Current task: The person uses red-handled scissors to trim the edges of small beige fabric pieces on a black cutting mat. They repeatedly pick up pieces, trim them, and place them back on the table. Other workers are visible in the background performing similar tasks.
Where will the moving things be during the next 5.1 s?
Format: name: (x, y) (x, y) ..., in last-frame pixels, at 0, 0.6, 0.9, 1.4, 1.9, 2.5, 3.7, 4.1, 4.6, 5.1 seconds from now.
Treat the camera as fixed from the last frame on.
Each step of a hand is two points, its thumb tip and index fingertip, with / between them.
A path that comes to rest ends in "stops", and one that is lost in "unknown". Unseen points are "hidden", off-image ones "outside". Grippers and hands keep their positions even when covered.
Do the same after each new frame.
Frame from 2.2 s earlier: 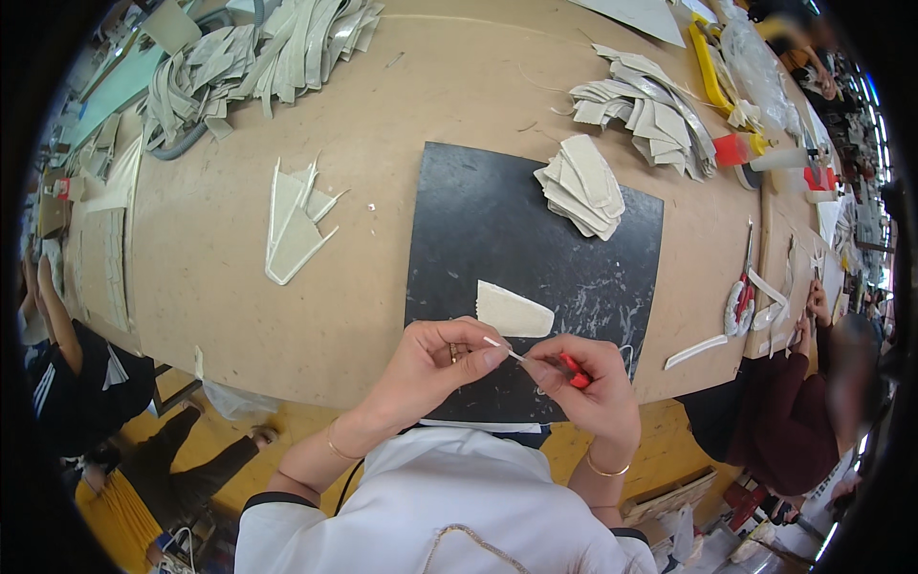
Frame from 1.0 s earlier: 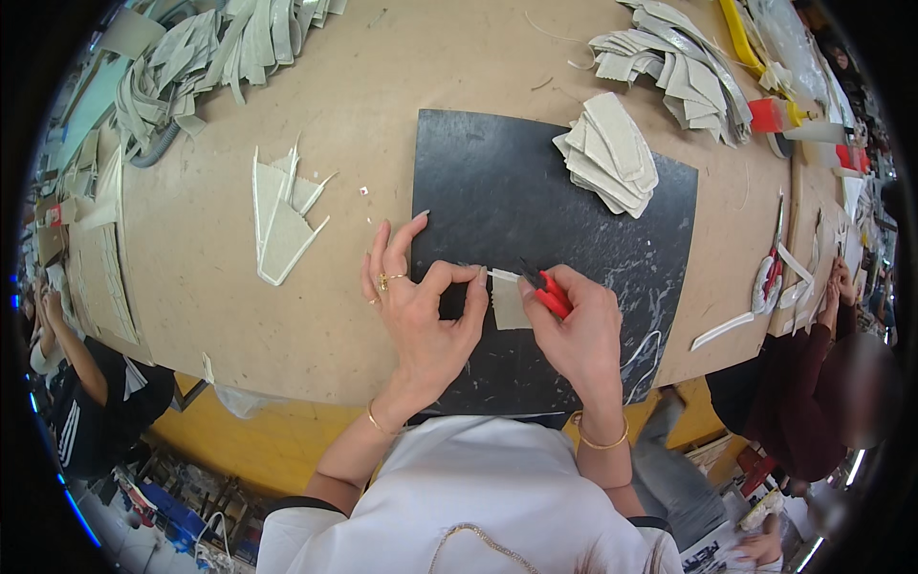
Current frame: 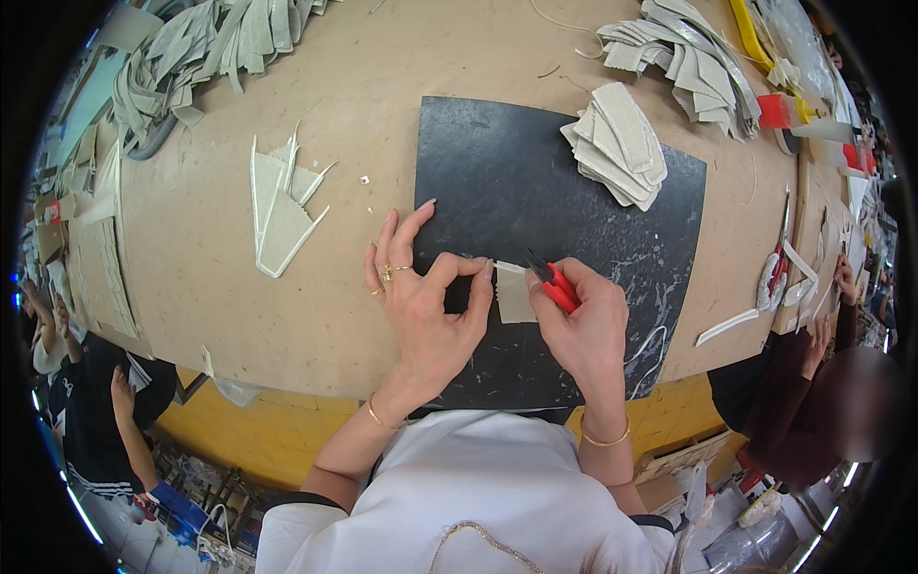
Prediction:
red-handled thread snips: (555, 284) (554, 283) (550, 280) (576, 290) (663, 314) (657, 315) (600, 313) (591, 296) (623, 331) (612, 326)
tapered beige fabric piece: (518, 296) (518, 295) (516, 294) (530, 295) (532, 295) (538, 295) (545, 297) (545, 296) (546, 299) (534, 295)
thin white tape strip: (509, 267) (509, 266) (506, 264) (517, 267) (543, 275) (549, 279) (553, 285) (549, 281) (559, 291) (547, 283)
left hand: (481, 272)/(478, 275) (481, 269)/(476, 271) (476, 302)/(486, 276) (485, 317)/(500, 278) (480, 315)/(497, 263) (492, 309)/(519, 268) (495, 327)/(536, 275) (502, 327)/(538, 276) (511, 323)/(535, 276) (510, 329)/(562, 293)
right hand: (539, 288)/(549, 291) (534, 278)/(553, 293) (535, 279)/(550, 291) (547, 284)/(575, 303) (632, 308)/(638, 320) (629, 306)/(644, 326) (568, 315)/(602, 330) (565, 297)/(584, 317) (595, 320)/(601, 338) (591, 323)/(607, 342)

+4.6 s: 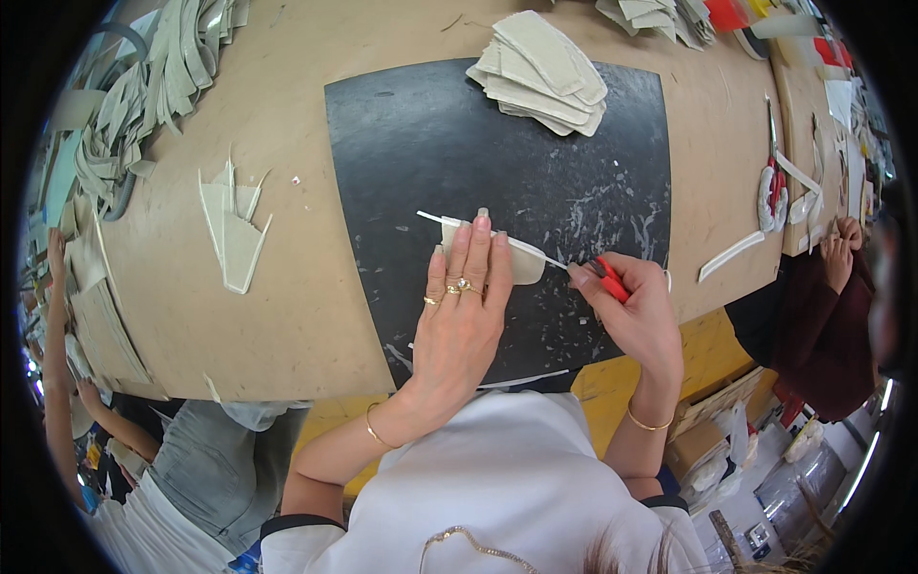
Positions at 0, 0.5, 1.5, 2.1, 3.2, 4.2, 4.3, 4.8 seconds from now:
red-handled thread snips: (608, 278) (594, 275) (558, 299) (552, 305) (545, 312) (534, 322) (541, 317) (739, 346)
tapered beige fabric piece: (511, 258) (495, 257) (507, 269) (508, 270) (511, 269) (505, 273) (505, 271) (467, 272)
left hand: (484, 292)/(495, 236) (485, 298)/(528, 249) (467, 295)/(501, 239) (469, 297)/(501, 237) (471, 294)/(504, 240) (468, 288)/(515, 235) (475, 287)/(514, 232) (470, 288)/(450, 240)
right hand: (573, 271)/(586, 291) (569, 276)/(593, 294) (553, 290)/(540, 243) (564, 289)/(534, 242) (573, 291)/(543, 248) (569, 304)/(537, 248) (574, 312)/(541, 255) (725, 336)/(734, 327)

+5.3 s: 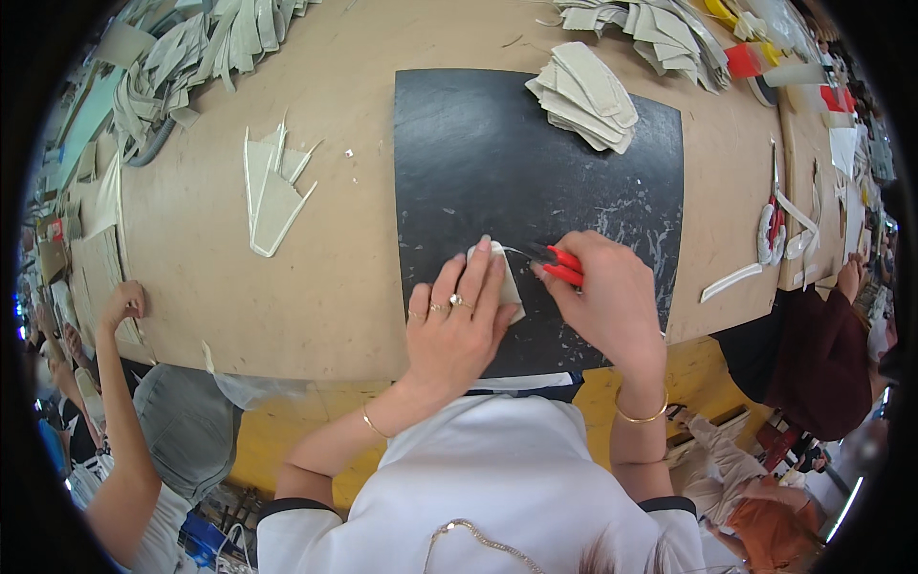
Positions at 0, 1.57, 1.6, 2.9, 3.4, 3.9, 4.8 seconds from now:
red-handled thread snips: (558, 263) (549, 268) (557, 271) (660, 289) (532, 270) (567, 249) (525, 311)
thin white tape strip: (512, 250) (509, 255) (515, 259) (551, 283) (495, 254) (508, 246) (500, 252)
left hand: (505, 304)/(497, 256) (509, 309)/(494, 263) (508, 309)/(494, 262) (487, 305)/(482, 252) (497, 302)/(477, 241) (479, 259)/(475, 242) (471, 277)/(480, 245)
right hand: (546, 270)/(569, 260) (531, 283)/(563, 282) (540, 285)/(571, 282) (628, 285)/(646, 256) (528, 279)/(532, 259) (534, 259)/(559, 224) (533, 301)/(508, 265)

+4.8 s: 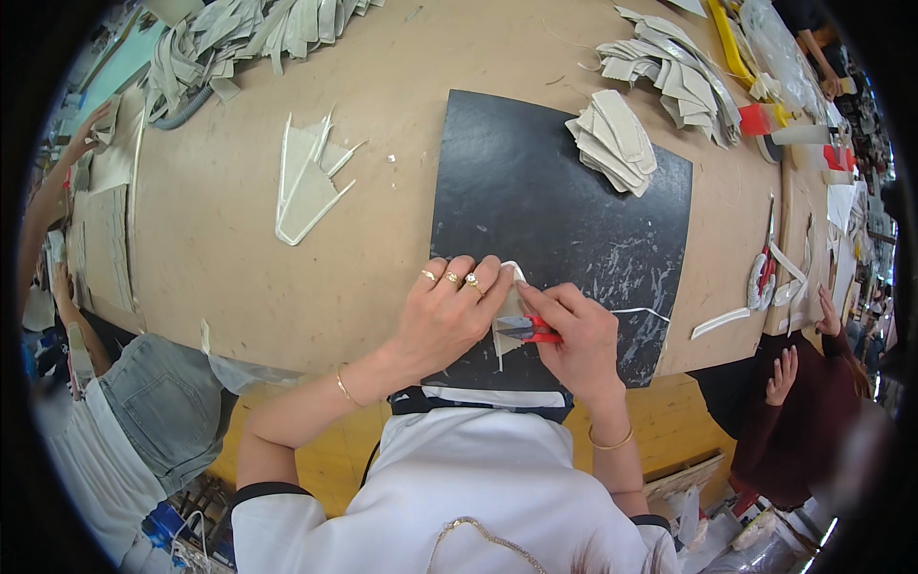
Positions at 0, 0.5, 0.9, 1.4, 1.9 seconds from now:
red-handled thread snips: (534, 330) (530, 335) (525, 337) (590, 382) (590, 270)
tapered beige fabric piece: (508, 309) (509, 311) (510, 310) (514, 309) (492, 279)
thin white tape strip: (518, 273) (518, 274) (517, 275) (543, 316) (561, 303)
left hand: (488, 293)/(501, 264) (487, 292)/(501, 265) (490, 293)/(504, 268) (505, 314)/(511, 273) (515, 327)/(532, 303)
right hand: (541, 322)/(524, 285) (538, 326)/(521, 287) (533, 329)/(521, 286) (582, 381)/(568, 339) (571, 276)/(581, 244)

